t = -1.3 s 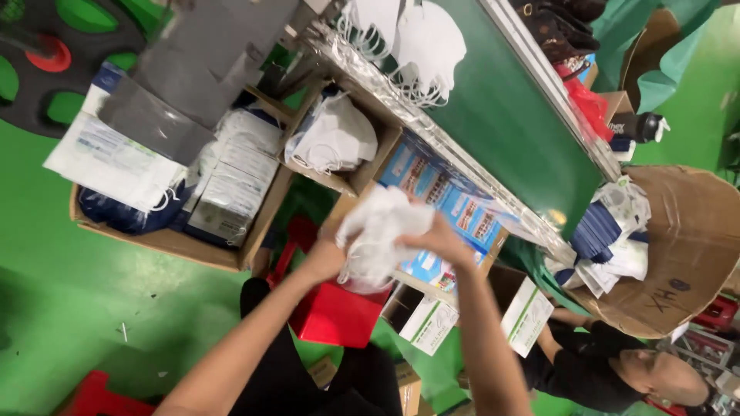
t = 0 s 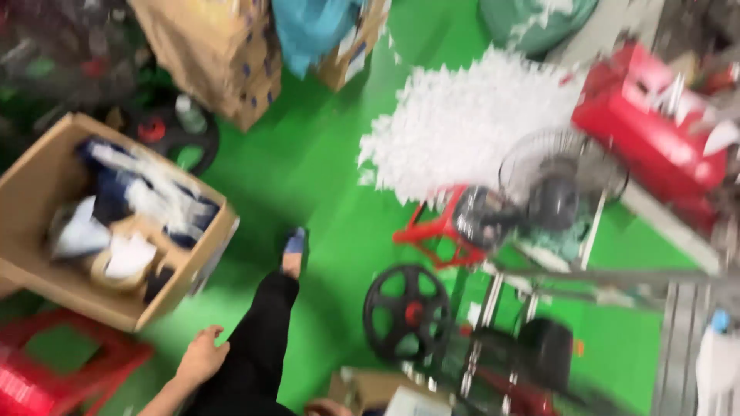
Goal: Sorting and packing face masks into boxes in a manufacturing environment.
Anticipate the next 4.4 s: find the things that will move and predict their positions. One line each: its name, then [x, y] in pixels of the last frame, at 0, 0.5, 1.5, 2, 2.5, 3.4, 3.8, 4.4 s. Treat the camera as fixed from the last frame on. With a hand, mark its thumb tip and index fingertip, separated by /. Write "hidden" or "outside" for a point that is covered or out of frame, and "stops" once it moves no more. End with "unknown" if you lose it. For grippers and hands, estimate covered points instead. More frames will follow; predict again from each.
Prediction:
cardboard box of navy masks: [356, 40] [356, 40] [345, 89] [352, 46] [348, 119] outside outside outside
bunch of black masks: hidden hidden [301, 173] [270, 138] [270, 138] [270, 138] outside outside
left hand: [228, 342]/[220, 327] [333, 49]/[338, 26] [334, 70]/[334, 73] [315, 11]/[304, 15] unknown
right hand: outside/[317, 405] [386, 90]/[387, 95] [394, 111]/[405, 108] [394, 100]/[398, 93] [315, 186]/[338, 196] outside outside outside

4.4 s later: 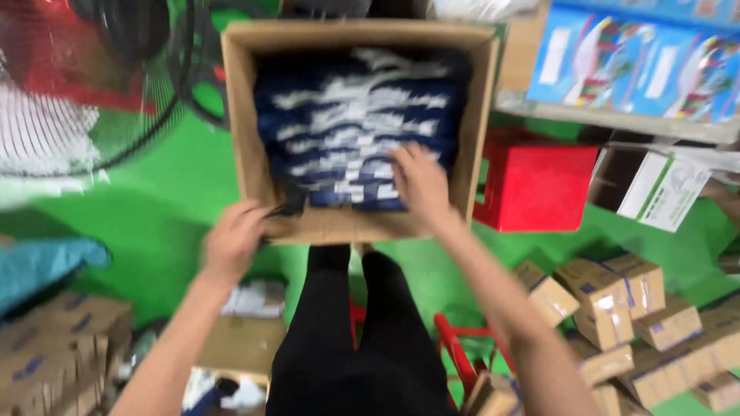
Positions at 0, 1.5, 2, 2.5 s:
cardboard box of navy masks: [358, 131] [303, 138] [306, 158] [368, 152]
bunch of black masks: [287, 202] [171, 181] hidden hidden
left hand: [254, 218]/[259, 206] [316, 166]/[325, 167] [315, 212]/[313, 212] [403, 114]/[406, 102]
right hand: [393, 172]/[389, 169] [329, 85]/[306, 58] [331, 117]/[320, 87] [540, 215]/[537, 202]

